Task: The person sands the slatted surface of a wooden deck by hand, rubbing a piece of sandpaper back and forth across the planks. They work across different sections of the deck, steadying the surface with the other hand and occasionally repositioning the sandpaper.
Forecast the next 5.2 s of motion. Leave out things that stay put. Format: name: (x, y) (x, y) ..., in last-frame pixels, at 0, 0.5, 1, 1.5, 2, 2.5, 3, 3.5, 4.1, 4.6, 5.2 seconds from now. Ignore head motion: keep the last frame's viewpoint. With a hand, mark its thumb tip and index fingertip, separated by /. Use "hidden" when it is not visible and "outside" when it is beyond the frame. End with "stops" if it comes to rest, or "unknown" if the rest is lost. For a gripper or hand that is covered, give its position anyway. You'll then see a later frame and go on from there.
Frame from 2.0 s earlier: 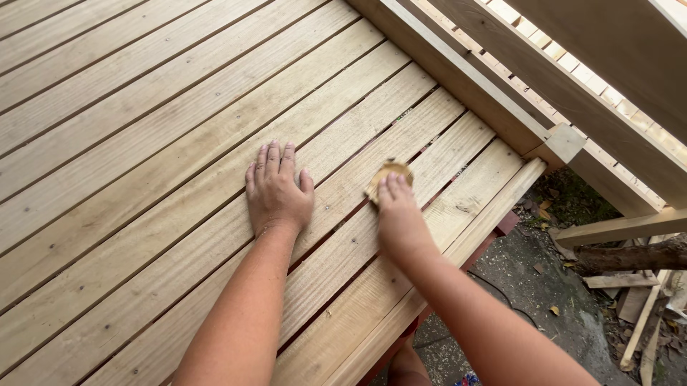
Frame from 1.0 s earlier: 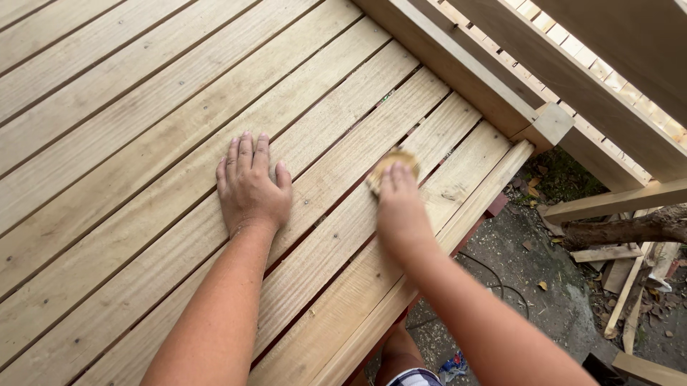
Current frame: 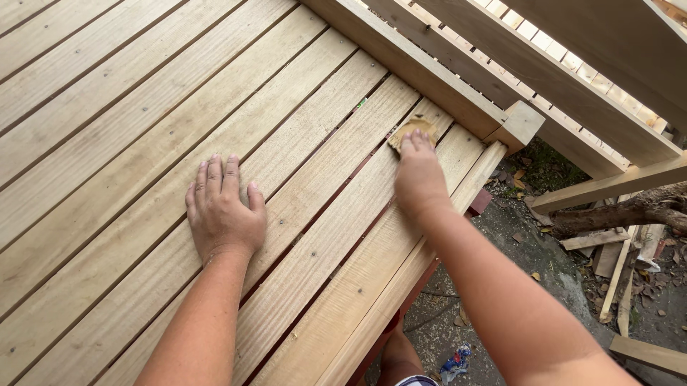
yellow-backed black sandpaper piece: (412, 135) (414, 119) (418, 130) (362, 170) (310, 216) (290, 238) (326, 232) (310, 229) (298, 217) (293, 199) (288, 212)
right hand: (409, 160)/(405, 132) (403, 145)/(405, 119) (410, 157)/(409, 130) (372, 201)/(353, 173) (325, 240)/(302, 215) (306, 261)/(281, 234) (333, 254)/(308, 223) (337, 260)/(303, 234) (307, 243)/(285, 215) (324, 228)/(282, 203) (309, 238)/(277, 215)

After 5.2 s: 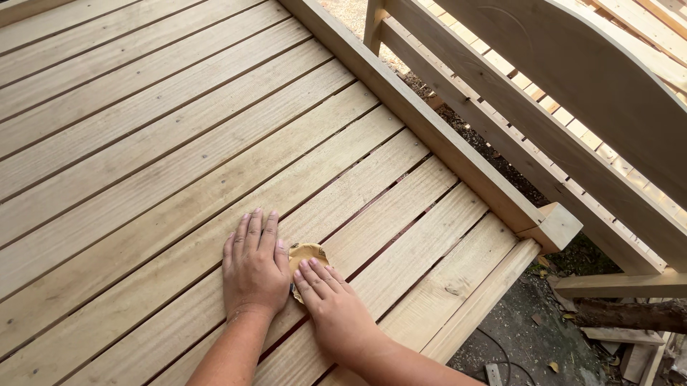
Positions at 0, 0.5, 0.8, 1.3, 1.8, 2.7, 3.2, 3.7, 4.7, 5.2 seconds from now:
yellow-backed black sandpaper piece: (307, 264) (314, 261) (430, 171) (422, 163) (405, 163) (298, 273) (276, 219) (278, 230) (281, 255) (283, 297)
left hand: (280, 240)/(269, 209) (278, 241)/(268, 210) (276, 242)/(265, 212) (272, 242)/(263, 210) (272, 242)/(263, 210) (259, 243)/(248, 207) (249, 238)/(249, 207) (318, 294)/(300, 257) (277, 245)/(275, 237) (285, 267)/(274, 280)
right hand: (323, 294)/(296, 265) (337, 285)/(312, 254) (418, 188)/(417, 162) (412, 183)/(411, 164) (397, 186)/(393, 166) (310, 314)/(289, 278) (286, 248)/(268, 220) (373, 231)/(363, 226) (368, 204)/(383, 170) (367, 202)/(381, 169)

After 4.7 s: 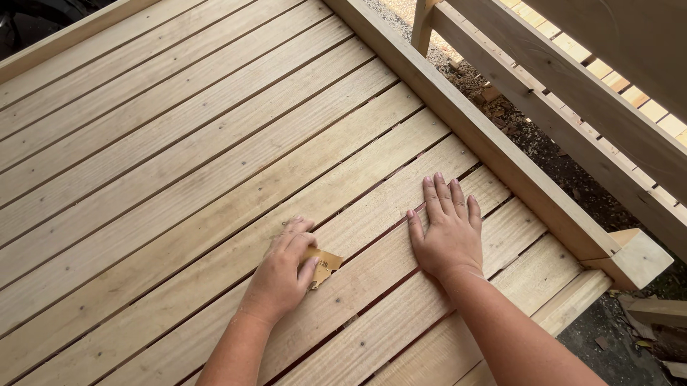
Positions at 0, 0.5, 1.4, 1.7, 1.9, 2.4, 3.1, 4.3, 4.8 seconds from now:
yellow-backed black sandpaper piece: (320, 264) (321, 305) (306, 241) (302, 238) (290, 247) (306, 313) (318, 293) (331, 158) (360, 152)
left hand: (315, 254)/(314, 245) (323, 275)/(313, 286) (321, 243)/(294, 226) (325, 247)/(297, 232) (318, 254)/(301, 228) (322, 332)/(319, 298) (330, 312)/(335, 276) (355, 175)/(354, 156) (378, 170)/(383, 151)

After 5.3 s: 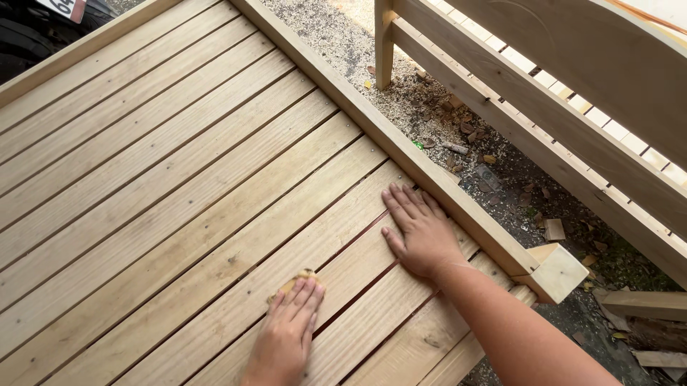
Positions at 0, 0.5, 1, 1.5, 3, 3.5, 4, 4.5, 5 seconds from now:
yellow-backed black sandpaper piece: (295, 288) (329, 213) (350, 166) (364, 181) (143, 278) (160, 251) (324, 111) (164, 227) (134, 276)
left hand: (314, 311)/(319, 283) (347, 235)/(352, 212) (370, 178)/(368, 159) (387, 197)/(388, 173) (166, 261)/(145, 248) (188, 251)/(168, 236) (350, 113)/(343, 100) (191, 216)/(176, 209) (160, 273)/(160, 254)
right hand: (379, 229)/(379, 191) (386, 229)/(393, 182) (385, 234)/(393, 186) (393, 229)/(399, 182) (359, 182)/(370, 145) stops

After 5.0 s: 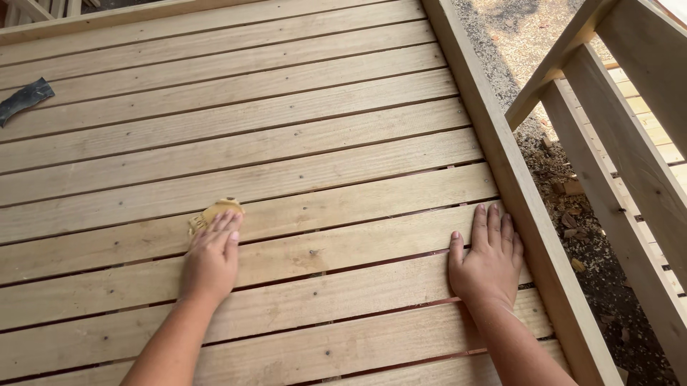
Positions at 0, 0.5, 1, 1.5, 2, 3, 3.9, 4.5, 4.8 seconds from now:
yellow-backed black sandpaper piece: (216, 217) (453, 185) (337, 205) (252, 218) (436, 188) (365, 270) (191, 223) (266, 165) (174, 197)
left hand: (237, 226)/(243, 207) (477, 206)/(482, 193) (356, 227)/(364, 217) (266, 231)/(275, 216) (453, 215)/(459, 206) (334, 270)/(350, 273) (179, 261)/(154, 236) (122, 248)/(94, 226) (116, 247)/(91, 223)
right hand: (457, 234)/(485, 203) (454, 238)/(486, 205) (451, 236)/(480, 207) (453, 236)/(481, 206) (462, 235)/(482, 207) (359, 297)/(366, 264) (191, 245)/(184, 218) (258, 188)/(260, 157) (176, 220)/(174, 198)

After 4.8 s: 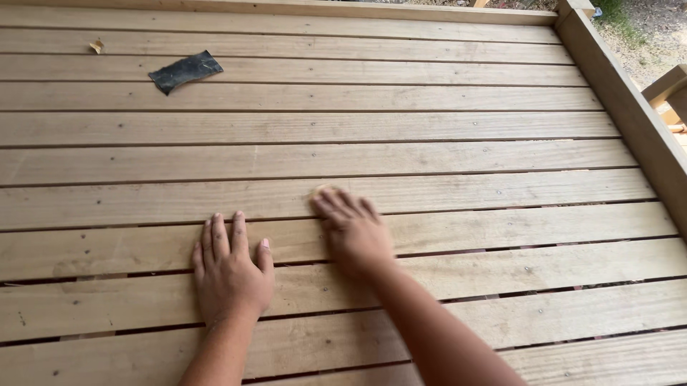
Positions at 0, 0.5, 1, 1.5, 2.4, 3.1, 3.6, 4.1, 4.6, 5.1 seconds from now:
yellow-backed black sandpaper piece: (325, 197) (374, 207) (491, 220) (345, 295) (330, 285) (318, 236) (309, 226) (307, 231) (430, 209) (531, 223)
right hand: (329, 222)/(320, 198) (376, 233)/(367, 209) (481, 238)/(472, 211) (362, 312)/(331, 279) (351, 311)/(321, 278) (324, 263)/(315, 232) (318, 250)/(309, 223) (315, 259)/(306, 230) (423, 222)/(424, 200) (524, 225)/(525, 208)

